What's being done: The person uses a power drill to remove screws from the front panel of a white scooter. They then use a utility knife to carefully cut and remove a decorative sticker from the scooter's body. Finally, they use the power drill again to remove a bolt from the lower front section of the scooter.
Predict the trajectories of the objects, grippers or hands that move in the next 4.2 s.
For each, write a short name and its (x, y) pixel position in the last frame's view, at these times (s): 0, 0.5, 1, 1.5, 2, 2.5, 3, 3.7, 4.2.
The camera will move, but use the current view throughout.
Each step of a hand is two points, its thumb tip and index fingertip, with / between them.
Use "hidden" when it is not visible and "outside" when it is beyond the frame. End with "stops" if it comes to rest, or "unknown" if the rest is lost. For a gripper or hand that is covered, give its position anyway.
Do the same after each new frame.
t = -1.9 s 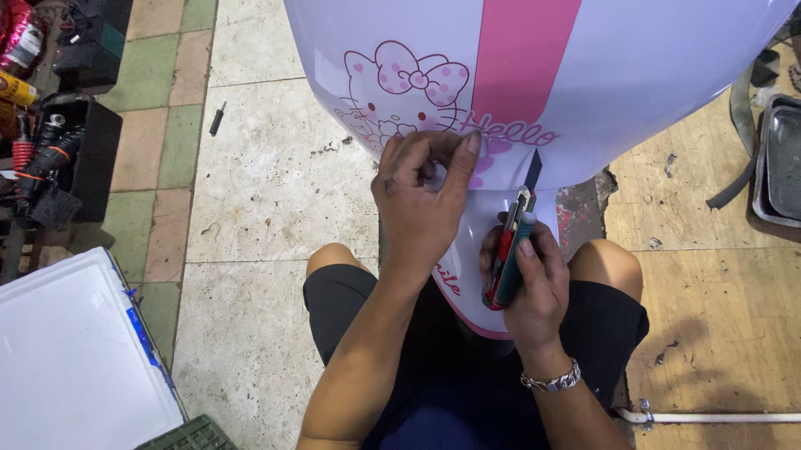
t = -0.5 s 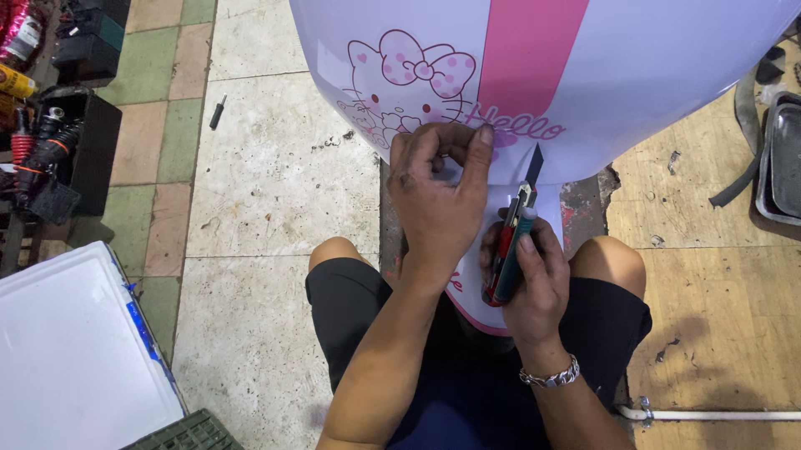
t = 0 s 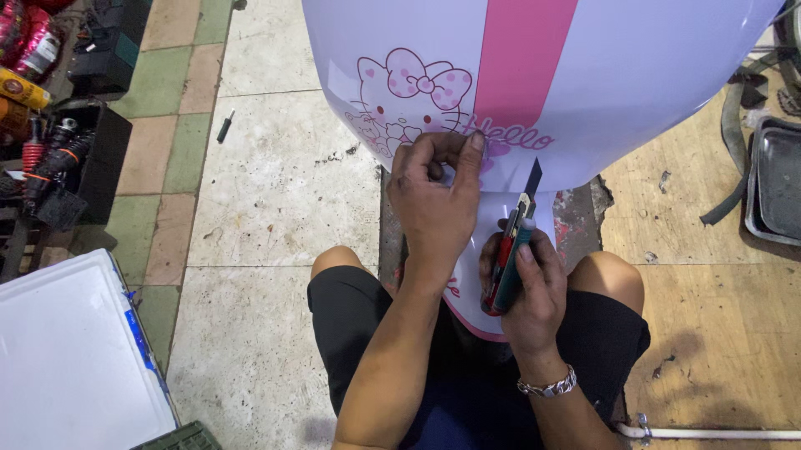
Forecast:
teal and red utility knife: (511, 254) (516, 255) (508, 251) (510, 252) (509, 254) (508, 249) (503, 251) (534, 259) outside
left hand: (479, 138)/(466, 147) (469, 129)/(460, 146) (471, 126)/(465, 137) (465, 113)/(456, 133) (470, 129)/(463, 146) (500, 143)/(494, 169) (502, 138)/(503, 164) (548, 211)/(537, 191) outside
right hand: (524, 247)/(503, 227) (528, 249)/(507, 229) (518, 248)/(499, 227) (520, 247)/(501, 226) (520, 251)/(500, 228) (520, 244)/(504, 225) (516, 246)/(496, 227) (546, 263)/(522, 240) outside

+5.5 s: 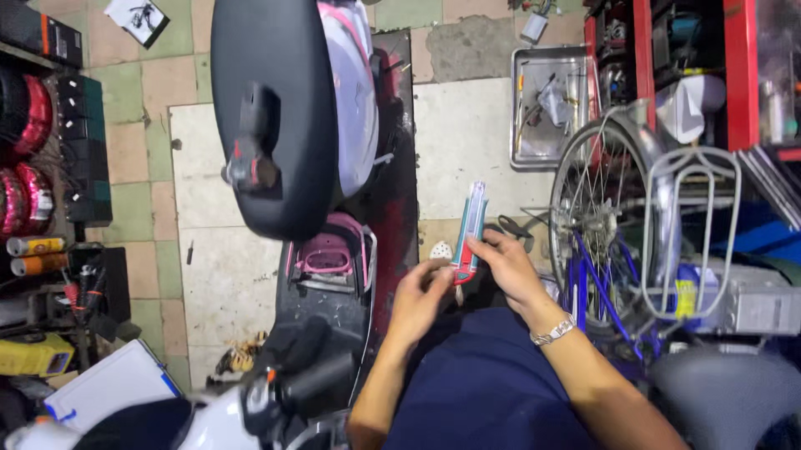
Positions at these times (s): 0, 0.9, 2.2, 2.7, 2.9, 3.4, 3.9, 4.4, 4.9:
teal and red utility knife: (469, 234) (540, 82) hidden hidden hidden hidden (551, 102) stops
small yellow-handled screwdriver: hidden hidden (549, 61) outside outside outside outside outside hidden
left hand: (450, 272)/(453, 265) (518, 86)/(517, 95) (523, 52)/(522, 57) outside outside outside outside outside outside
right hand: (474, 239)/(465, 239) (539, 100)/(535, 104) (551, 47)/(557, 50) outside outside outside outside outside outside

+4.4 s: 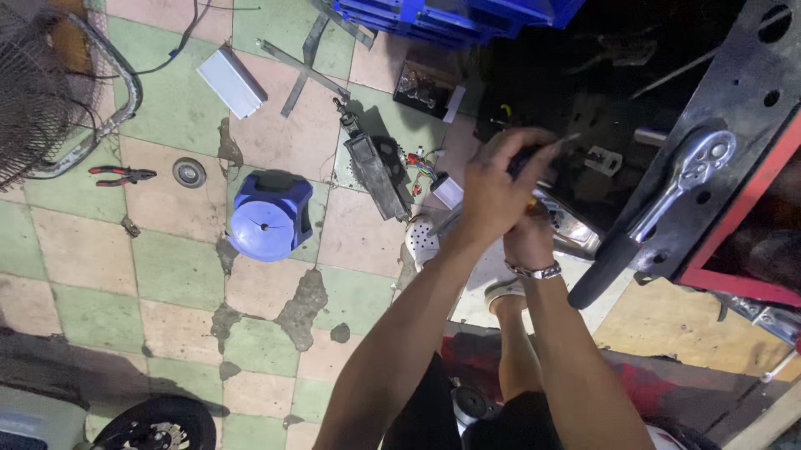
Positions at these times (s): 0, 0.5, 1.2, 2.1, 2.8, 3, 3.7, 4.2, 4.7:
small yellow-handled screwdriver: (532, 201) hidden hidden (748, 145) (764, 105) (789, 107) (789, 107) hidden hidden
left hand: (541, 148)/(536, 136) (488, 127)/(485, 123) (489, 181)/(482, 168) outside outside outside unknown
right hand: (498, 209)/(496, 202) (468, 172)/(462, 174) (468, 179)/(467, 179) (533, 360)/(546, 315) (574, 376)/(594, 325) (612, 401)/(638, 345) outside outside outside

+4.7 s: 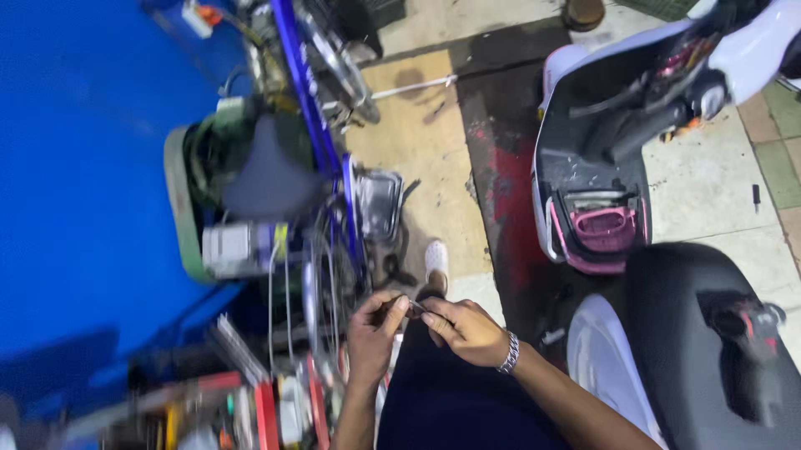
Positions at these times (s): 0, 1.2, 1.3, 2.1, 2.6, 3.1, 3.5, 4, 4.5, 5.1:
orange and black flathead screwdriver: (411, 306) outside outside (604, 33) (606, 34) (597, 50) (588, 46) outside (515, 33) (542, 151)
pink oblong plastic cover: hidden (658, 26) (658, 26) (658, 26) (658, 26) (662, 24) (668, 14) (585, 2) (522, 57) (569, 168)
left hand: (405, 300)/(405, 293) outside outside (609, 23)/(599, 29) (610, 21)/(602, 28) (598, 50)/(593, 50) (589, 44)/(587, 43) outside (506, 58)/(502, 66) (563, 169)/(558, 168)
right hand: (426, 314)/(431, 325) outside outside (613, 55)/(609, 57) (613, 56)/(609, 58) (614, 51)/(615, 54) (608, 40)/(615, 49) (536, 20)/(529, 38) (488, 82)/(487, 97) (499, 156)/(495, 167)

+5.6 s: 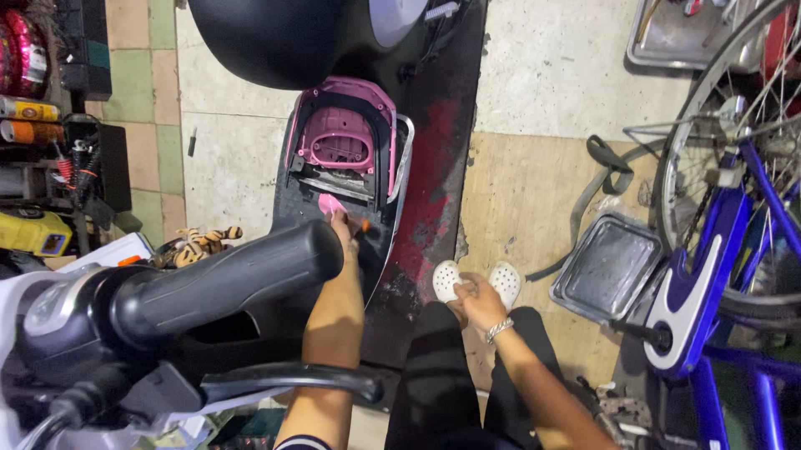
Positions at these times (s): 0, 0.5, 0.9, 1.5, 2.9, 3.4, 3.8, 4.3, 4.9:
left hand: (339, 204)/(340, 208) (456, 254)/(461, 250) (661, 129)/(666, 121) outside unknown
right hand: (456, 287)/(459, 276) (517, 311)/(513, 294) (649, 222)/(636, 204) outside unknown

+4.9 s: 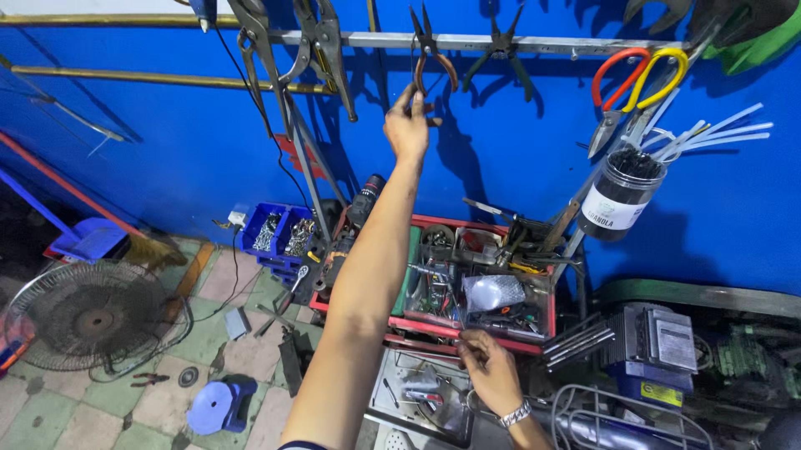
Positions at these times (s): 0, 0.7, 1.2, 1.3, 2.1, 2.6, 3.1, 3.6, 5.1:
black and orange cordless impact driver: hidden (364, 269) (407, 361) (423, 371) (419, 403) (417, 421) (426, 441) outside outside
left hand: (422, 89)/(417, 75) (360, 271)/(344, 253) (329, 288)/(344, 282) (357, 287)/(364, 285) (411, 290)/(409, 280) (419, 263)/(404, 245) (382, 247)/(375, 233) (503, 448)/(515, 434) unknown
right hand: (461, 347)/(462, 337) (368, 334)/(374, 320) (358, 330)/(371, 319) (366, 344)/(377, 340) (364, 378)/(371, 374) (365, 390)/(374, 386) (380, 397)/(397, 389) outside outside

